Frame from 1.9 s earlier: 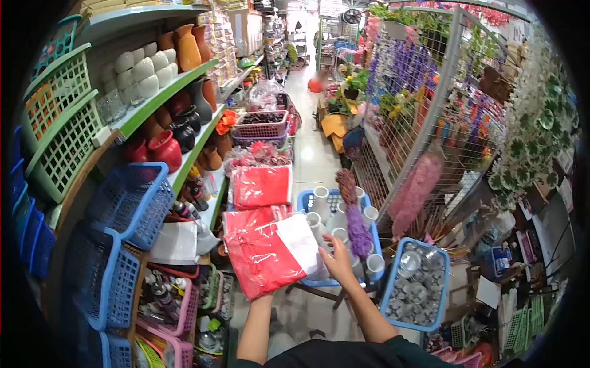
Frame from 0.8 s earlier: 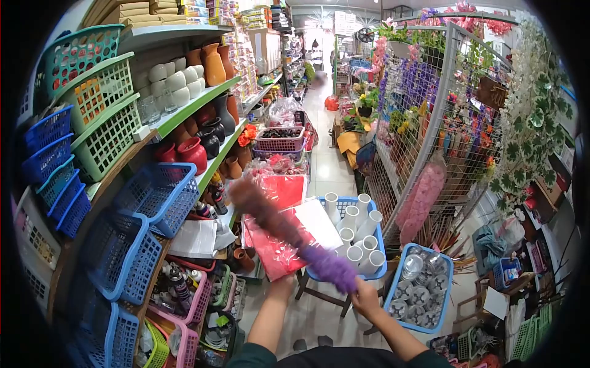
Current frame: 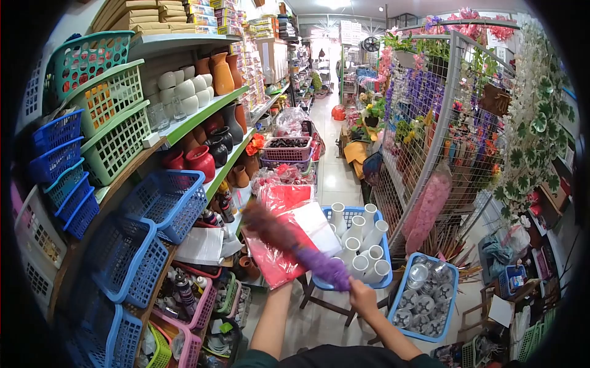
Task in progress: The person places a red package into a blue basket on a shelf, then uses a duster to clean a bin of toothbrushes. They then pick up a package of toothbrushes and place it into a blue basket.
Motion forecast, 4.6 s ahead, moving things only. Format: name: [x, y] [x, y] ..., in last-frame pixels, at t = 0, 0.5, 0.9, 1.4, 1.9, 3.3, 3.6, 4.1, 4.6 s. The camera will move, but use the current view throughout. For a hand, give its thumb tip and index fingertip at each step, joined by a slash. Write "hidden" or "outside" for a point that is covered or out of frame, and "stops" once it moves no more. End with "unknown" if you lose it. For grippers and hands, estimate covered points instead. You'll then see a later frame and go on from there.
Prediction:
red and white flag package with label: [292, 244] [293, 244] [296, 248] [289, 258] [294, 257] [289, 264] stops
purple and brown duster: [300, 251] [287, 257] [288, 255] [344, 218] [345, 226] [346, 225] [344, 223] [283, 256] [334, 241]
left hand: [283, 240]/[267, 230] [275, 254]/[269, 239] [286, 251]/[269, 241] [281, 257]/[271, 243] [282, 258]/[282, 242] [275, 266]/[291, 257] [270, 266]/[285, 257] [265, 261]/[279, 252] [261, 269]/[272, 259]
right hand: [349, 289]/[347, 277] [344, 294]/[340, 282] [342, 301]/[340, 288] [360, 261]/[364, 248] [357, 253]/[369, 246] [338, 259]/[339, 243] [359, 260]/[362, 243] [343, 287]/[340, 271] [359, 285]/[361, 267]

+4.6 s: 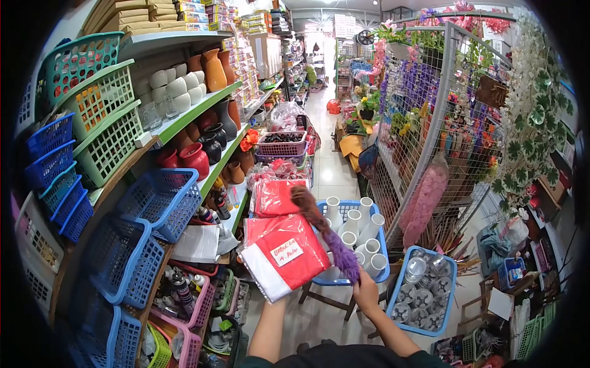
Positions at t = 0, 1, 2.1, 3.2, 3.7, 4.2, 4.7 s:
red and white flag package with label: [285, 258] [284, 250] [295, 257] [304, 245] [249, 263] [177, 269] [119, 258]
purple and brown duster: [329, 236] [297, 257] [344, 217] [339, 215] stops
left hand: [257, 265]/[267, 255] [257, 272]/[262, 260] [273, 266]/[284, 254] [260, 249]/[279, 238] [226, 282]/[223, 271] [163, 294]/[157, 285] [106, 281]/[90, 278]
right hand: [355, 281]/[357, 262] [347, 299]/[338, 282] [353, 257]/[358, 238] [343, 237]/[341, 230] [285, 242]/[283, 236] [206, 242]/[202, 238] [138, 228]/[133, 219]

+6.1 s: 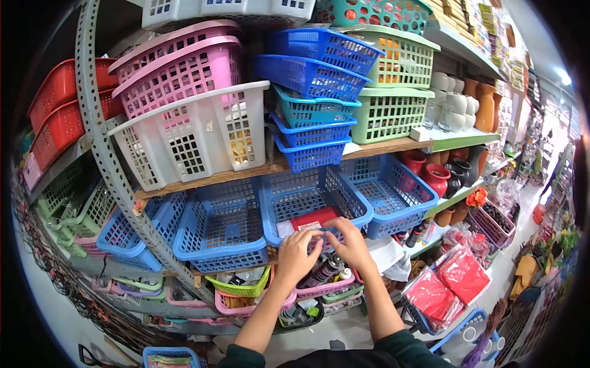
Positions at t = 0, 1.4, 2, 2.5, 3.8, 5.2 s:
purple and brown duster: [485, 340] [486, 343] [487, 299] [482, 281] [504, 276] [489, 293]
red flag package with label: [431, 299] [431, 299] [431, 299] [431, 299] [457, 322] [438, 311]
left hand: [321, 242]/[319, 235] [463, 362]/[466, 357] [447, 323]/[448, 319] [424, 315]/[433, 306] [443, 293]/[455, 293] [427, 289]/[441, 289]
right hand: [329, 233]/[329, 226] outside [465, 345]/[481, 333] [459, 324]/[475, 314] [459, 353]/[479, 343] [470, 353]/[484, 338]

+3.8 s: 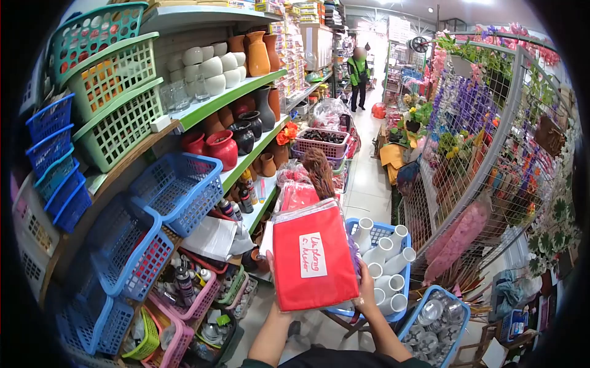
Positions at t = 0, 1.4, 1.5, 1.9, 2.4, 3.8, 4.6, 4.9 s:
purple and brown duster: [327, 189] [321, 214] [291, 243] [327, 220] [321, 227] [375, 249] stops
red flag package with label: [313, 256] [285, 255] [284, 254] [285, 257] [302, 263] [349, 253] [298, 265] [303, 267]
left hand: [271, 243]/[286, 234] [244, 251]/[261, 242] [244, 257]/[261, 248] [251, 253]/[269, 244] [272, 249]/[291, 242] [286, 254]/[313, 246] [287, 262]/[317, 261] [293, 265]/[323, 267]
right hand: [343, 279]/[357, 258] [358, 270]/[357, 251] [350, 283]/[346, 267] [364, 275]/[364, 259] [358, 285]/[360, 266] [342, 259]/[340, 234] [361, 273]/[369, 260] [374, 291]/[386, 270]

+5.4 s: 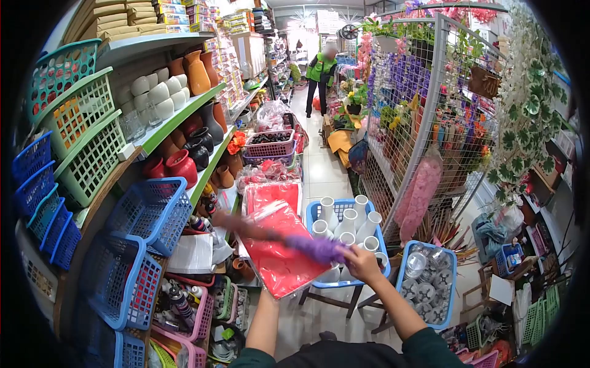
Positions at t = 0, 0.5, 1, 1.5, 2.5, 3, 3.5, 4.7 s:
purple and brown duster: [284, 239] [310, 208] [301, 226] [301, 234] [324, 213] [310, 213] stops
red flag package with label: [282, 250] [286, 252] [284, 256] [284, 252] [296, 252] [293, 230] [293, 223] [112, 272]
left hand: [274, 251]/[302, 248] [277, 252]/[301, 250] [269, 256]/[292, 251] [265, 255]/[287, 249] [272, 259]/[293, 252] [273, 241]/[292, 232] [243, 232]/[260, 213] [108, 308]/[105, 307]
right hand: [347, 260]/[341, 243] [344, 250]/[343, 236] [345, 260]/[340, 246] [351, 265]/[346, 251] [342, 242]/[345, 229] [363, 233]/[349, 230] [336, 223]/[332, 217] [130, 239]/[124, 228]

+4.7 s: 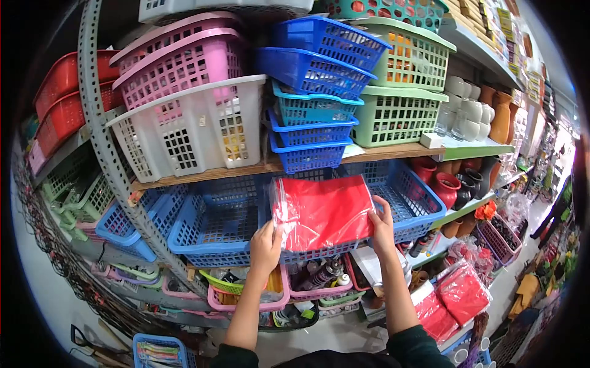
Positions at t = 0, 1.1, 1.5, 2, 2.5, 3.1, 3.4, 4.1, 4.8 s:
red flag package with label: [323, 213] [313, 228] [317, 250] [320, 255] [323, 250] stops
large blue plastic basket: [313, 221] [312, 218] [316, 231] stops
left hand: [281, 229]/[278, 222] [282, 239]/[278, 246] [282, 268]/[279, 273] [276, 274]/[276, 280] [283, 271]/[284, 278] [311, 283]/[313, 282] [384, 290]/[386, 286] [427, 301]/[429, 292] [416, 305]/[413, 298]
right hand: [370, 210]/[373, 197] [348, 223]/[355, 232] [358, 249]/[365, 258] [361, 257]/[366, 264] [364, 257]/[371, 266] [369, 268]/[371, 262] [388, 287]/[394, 276] [445, 324]/[449, 323] [443, 331]/[448, 334]

